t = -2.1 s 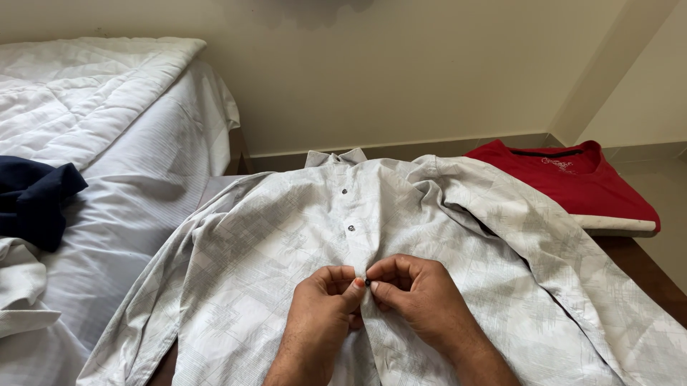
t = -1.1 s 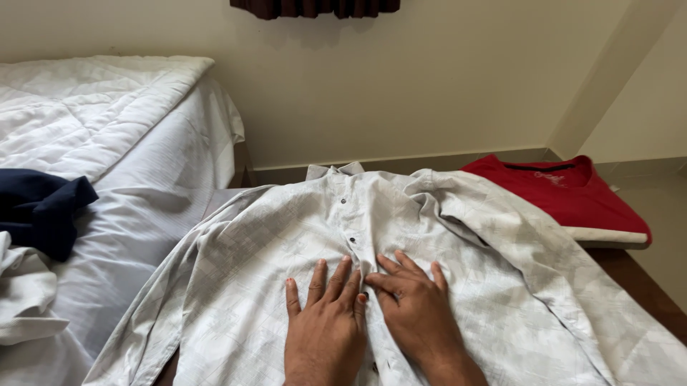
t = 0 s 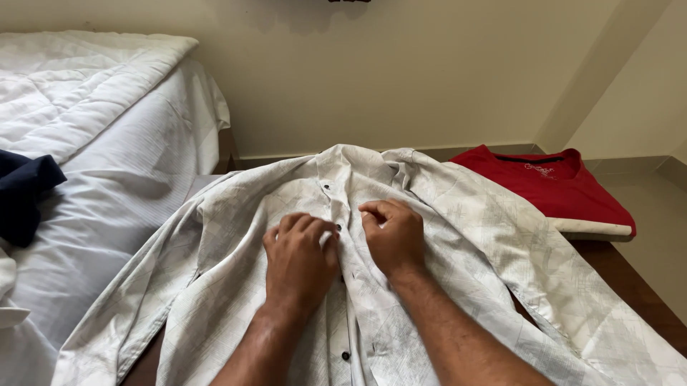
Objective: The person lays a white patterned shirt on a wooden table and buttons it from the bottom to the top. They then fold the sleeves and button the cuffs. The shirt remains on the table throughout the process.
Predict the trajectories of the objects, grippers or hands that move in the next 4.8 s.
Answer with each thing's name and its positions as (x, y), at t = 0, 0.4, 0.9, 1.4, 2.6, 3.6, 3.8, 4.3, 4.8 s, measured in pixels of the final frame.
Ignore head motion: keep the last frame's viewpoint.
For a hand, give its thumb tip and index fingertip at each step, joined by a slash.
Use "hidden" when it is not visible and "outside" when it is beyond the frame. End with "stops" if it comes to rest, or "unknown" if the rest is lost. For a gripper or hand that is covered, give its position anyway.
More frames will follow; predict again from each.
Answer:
white patterned button-up shirt: (346, 264) (343, 263) (338, 253) (342, 252) (336, 247) stops
left hand: (333, 240)/(334, 230) (331, 289)/(334, 275) (334, 283)/(335, 270) (346, 275)/(346, 266) (338, 268)/(331, 264) (338, 264)/(335, 256) (336, 262)/(334, 254) (336, 258)/(329, 252) (336, 261)/(321, 248)
right hand: (364, 215)/(360, 209) (353, 280)/(356, 271) (345, 300)/(354, 282) (365, 263)/(354, 266) (346, 270)/(346, 266) (349, 269)/(343, 264) (347, 271)/(343, 262) (343, 274)/(342, 268) (342, 273)/(343, 268)

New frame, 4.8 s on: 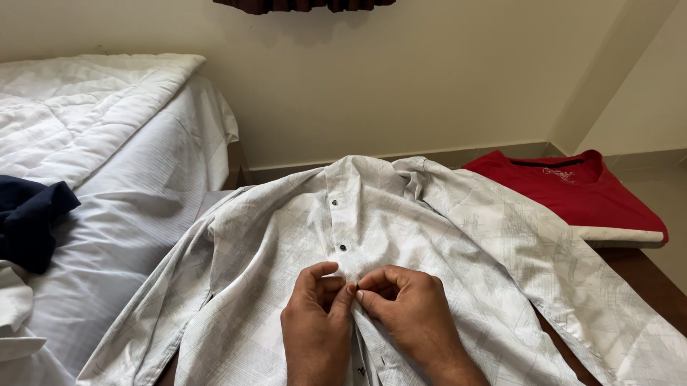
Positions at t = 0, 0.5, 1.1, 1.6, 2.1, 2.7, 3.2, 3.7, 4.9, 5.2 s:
white patterned button-up shirt: (352, 268) (351, 274) (353, 272) (353, 273) (355, 270) (354, 289) (357, 284) (357, 269) (359, 257) (357, 253)
left hand: (352, 281)/(336, 267) (351, 282)/(334, 271) (350, 276)/(336, 278) (353, 284)/(351, 278) (358, 284)/(357, 279) (328, 309)/(327, 278) (336, 301)/(330, 262) (328, 256)/(324, 227) (359, 302)/(362, 286) (357, 296)/(358, 286)
right hand: (359, 293)/(359, 287) (360, 295)/(361, 288) (365, 287)/(361, 285) (364, 289)/(360, 284) (367, 281)/(363, 280) (380, 290)/(383, 266) (379, 280)/(380, 252) (378, 238)/(379, 218) (369, 304)/(382, 287) (378, 300)/(385, 294)

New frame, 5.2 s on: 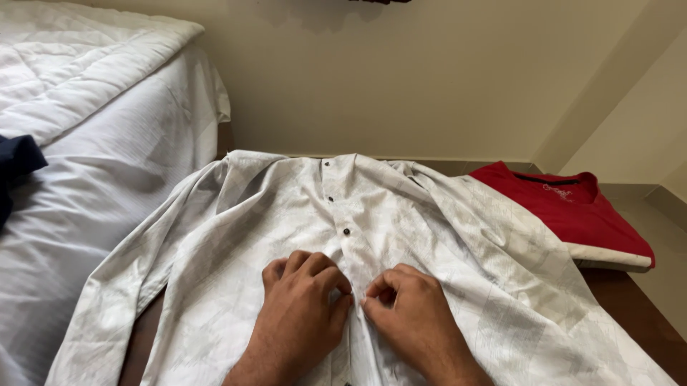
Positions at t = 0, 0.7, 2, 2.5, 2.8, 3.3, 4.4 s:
left hand: (346, 302)/(347, 291) (348, 280)/(344, 275) (356, 281)/(356, 271) (360, 277)/(353, 270) (361, 276)/(353, 273) (358, 275)/(352, 267) (352, 265)/(347, 254)
right hand: (367, 308)/(374, 302) (365, 294)/(370, 298) (371, 285)/(366, 273) (370, 283)/(367, 269) (371, 281)/(369, 271) (373, 277)/(368, 265) (359, 278)/(363, 272)

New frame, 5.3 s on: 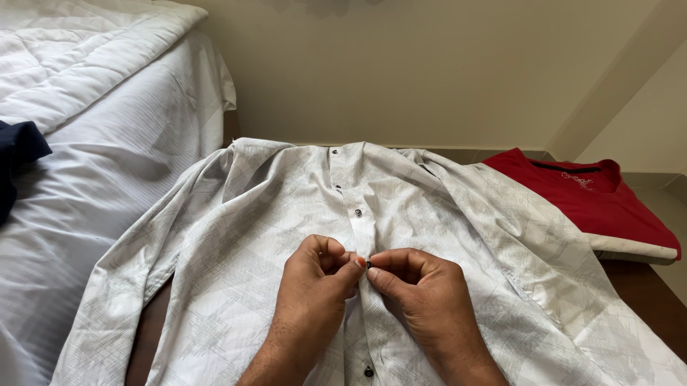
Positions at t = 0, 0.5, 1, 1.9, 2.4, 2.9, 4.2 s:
left hand: (359, 259)/(349, 258) (359, 263)/(347, 260) (359, 263)/(357, 262) (348, 248)/(340, 249) (339, 241)/(327, 238) (358, 268)/(334, 282) (364, 299)/(353, 303)
right hand: (371, 268)/(368, 265) (374, 266)/(368, 264) (375, 265)/(368, 262) (357, 299)/(374, 309) (335, 333)/(367, 322) (377, 307)/(377, 317) (367, 283)/(371, 274)

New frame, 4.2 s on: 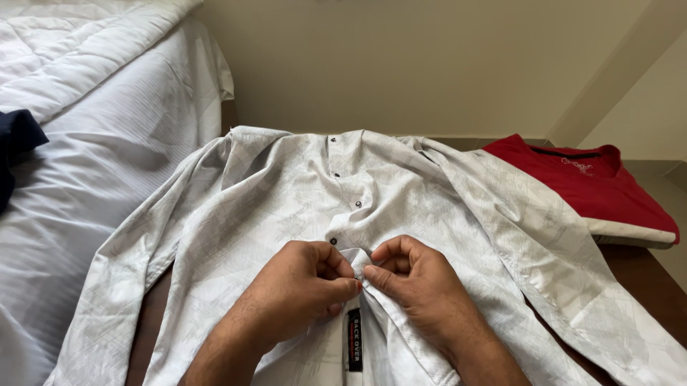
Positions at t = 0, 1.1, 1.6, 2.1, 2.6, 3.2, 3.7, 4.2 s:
left hand: (362, 285)/(352, 289) (357, 276)/(354, 285) (353, 270)/(354, 278) (350, 277)/(350, 290) (347, 265)/(350, 275) (344, 258)/(351, 263) (351, 255)/(358, 263) (343, 264)/(336, 269)
right hand: (365, 270)/(369, 262) (368, 280)/(375, 263) (368, 276)/(371, 264) (354, 284)/(363, 272) (349, 282)/(360, 268) (355, 268)/(362, 259) (365, 259)/(372, 251) (366, 267)/(364, 268)

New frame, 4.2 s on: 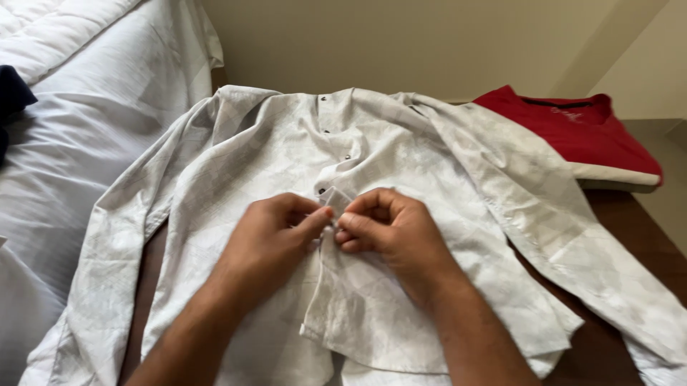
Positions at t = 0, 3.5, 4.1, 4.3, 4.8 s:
white patterned button-up shirt: (346, 189) (363, 242) (361, 252) stops
left hand: (329, 213)/(324, 221) (357, 336)/(331, 326) (371, 361)/(329, 309) (411, 341)/(383, 302) (427, 344)/(407, 316)
right hand: (350, 215)/(350, 216) (435, 306)/(440, 309) (463, 310)/(464, 300) (461, 299)/(464, 293) (603, 372)/(610, 348)

